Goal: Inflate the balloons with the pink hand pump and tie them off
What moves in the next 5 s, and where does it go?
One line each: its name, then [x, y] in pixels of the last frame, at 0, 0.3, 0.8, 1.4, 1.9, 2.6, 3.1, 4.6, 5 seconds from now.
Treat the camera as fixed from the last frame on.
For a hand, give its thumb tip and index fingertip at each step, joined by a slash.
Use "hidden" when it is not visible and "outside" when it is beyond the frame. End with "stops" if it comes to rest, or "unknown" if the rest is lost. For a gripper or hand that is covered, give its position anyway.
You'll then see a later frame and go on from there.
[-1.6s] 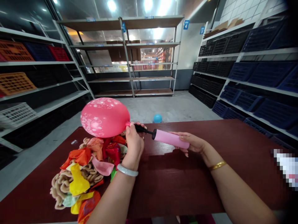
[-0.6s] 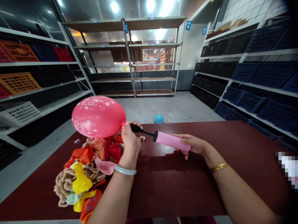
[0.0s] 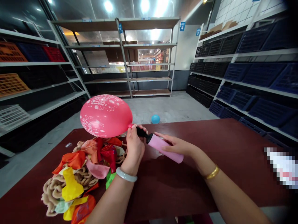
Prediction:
pink Happy Birthday balloon: [106, 116] [116, 111] [111, 113] [102, 102] [111, 99] [111, 101] [117, 106] [131, 106] [131, 104]
pink hand pump: [161, 146] [166, 144] [166, 143] [171, 148] [164, 150] [165, 155] stops
short beige string: [136, 141] [136, 141] [136, 141] [136, 141] [136, 141] [133, 138] [144, 129] stops
left hand: [137, 124]/[137, 127] [145, 128]/[145, 129] [137, 125]/[138, 128] [126, 125]/[125, 129] [122, 125]/[121, 131] [124, 124]/[125, 128] [136, 126]/[136, 129] [140, 128]/[143, 133] [143, 126]/[142, 133]
right hand: [162, 150]/[155, 134] [156, 147]/[153, 136] [157, 145]/[155, 139] [161, 151]/[162, 145] [153, 150]/[155, 142] [134, 137]/[136, 138] [144, 124]/[144, 128] [141, 125]/[142, 130] [144, 123]/[145, 126]

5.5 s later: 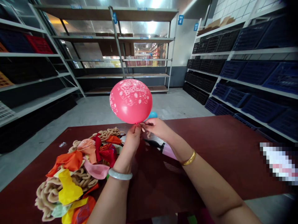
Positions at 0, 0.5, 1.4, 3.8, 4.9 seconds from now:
pink Happy Birthday balloon: [131, 101] [135, 106] [145, 107] [133, 98] [129, 97]
short beige string: [143, 127] [146, 125] [143, 125] [125, 128] [137, 132]
left hand: [142, 124]/[141, 130] [146, 127]/[145, 132] [147, 128]/[149, 134] [135, 125]/[134, 135] [146, 133]/[142, 139]
right hand: [141, 126]/[143, 131] [147, 118]/[146, 123] [146, 126]/[140, 126] [136, 128]/[140, 133] [141, 128]/[145, 128]

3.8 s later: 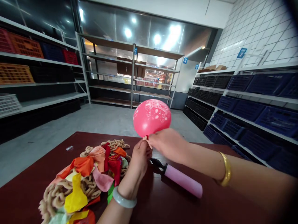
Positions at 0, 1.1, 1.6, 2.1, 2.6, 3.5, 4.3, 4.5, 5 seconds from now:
pink Happy Birthday balloon: [152, 118] [150, 117] [147, 118] [152, 123] [143, 124] [154, 118] [158, 122] [151, 124] [153, 123]
short beige string: [148, 141] [153, 146] [144, 143] [148, 141] [157, 141] [163, 146] [165, 148] stops
left hand: [150, 140]/[148, 149] [160, 149]/[155, 154] [154, 142]/[150, 150] [155, 142]/[152, 148] [156, 141]/[151, 151] [162, 144]/[155, 154] [166, 147]/[158, 156] stops
right hand: [152, 143]/[154, 148] [153, 143]/[156, 145] [157, 144]/[161, 150] [149, 143]/[150, 148] [161, 138]/[159, 143] [167, 141]/[164, 146] [165, 147]/[166, 148] stops

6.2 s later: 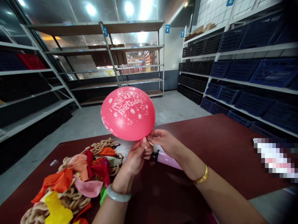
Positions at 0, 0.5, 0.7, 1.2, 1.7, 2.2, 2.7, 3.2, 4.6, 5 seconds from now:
pink Happy Birthday balloon: [128, 114] [127, 115] [122, 113] [126, 117] [132, 116] [130, 117] [132, 116] [137, 117] [144, 124] [138, 121]
left hand: [147, 139]/[146, 149] [148, 142]/[143, 151] [148, 140]/[143, 150] [149, 146]/[142, 152] [148, 144]/[141, 149] [152, 142]/[147, 150] [150, 143]/[145, 149] [147, 144]/[141, 150] stops
right hand: [147, 138]/[150, 141] [149, 140]/[150, 142] [150, 138]/[151, 140] [153, 138]/[152, 141] [150, 138]/[150, 140] [147, 141]/[149, 142] [150, 139]/[151, 141] stops

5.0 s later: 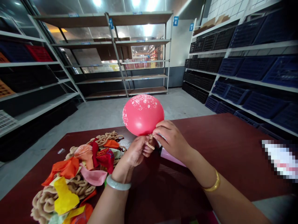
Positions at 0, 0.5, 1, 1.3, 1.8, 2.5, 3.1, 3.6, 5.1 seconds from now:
pink Happy Birthday balloon: [143, 115] [145, 115] [145, 116] [143, 113] [144, 111] [138, 107] [116, 115] [120, 117] [122, 116]
short beige string: [151, 141] [154, 143] [152, 137] [152, 137] [152, 136] [154, 134] [144, 135] [146, 134] [144, 133]
left hand: [152, 139]/[147, 144] [154, 139]/[148, 146] [153, 136]/[149, 143] [153, 137]/[149, 143] [152, 134]/[147, 142] [154, 132]/[148, 143] [143, 127]/[144, 131] [146, 127]/[147, 130] [141, 127]/[143, 131]
right hand: [155, 135]/[154, 137] [156, 137]/[157, 141] [158, 133]/[157, 136] [158, 133]/[156, 137] [160, 130]/[158, 133] [158, 133]/[157, 136] [144, 143]/[150, 141] [145, 141]/[151, 145] [147, 143]/[149, 149]

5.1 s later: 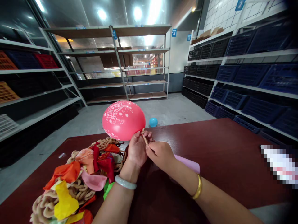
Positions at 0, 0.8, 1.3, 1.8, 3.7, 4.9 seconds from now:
pink Happy Birthday balloon: [124, 121] [131, 116] [139, 113] hidden hidden hidden
pink hand pump: [181, 162] [181, 162] [181, 162] [181, 162] [181, 162] [168, 155]
short beige string: [145, 137] [151, 137] [148, 123] hidden hidden hidden
red uninflated balloon: [106, 164] [106, 164] [106, 164] [106, 164] [140, 125] [128, 132]
left hand: [142, 131]/[143, 135] [150, 135]/[152, 136] [141, 136]/[140, 130] [129, 139]/[130, 133] [143, 132]/[145, 132] [127, 130]/[129, 129]
right hand: [148, 147]/[150, 154] [148, 133]/[149, 139] [146, 120]/[148, 122] [127, 141]/[124, 140] [140, 120]/[144, 122] [161, 157]/[162, 152]

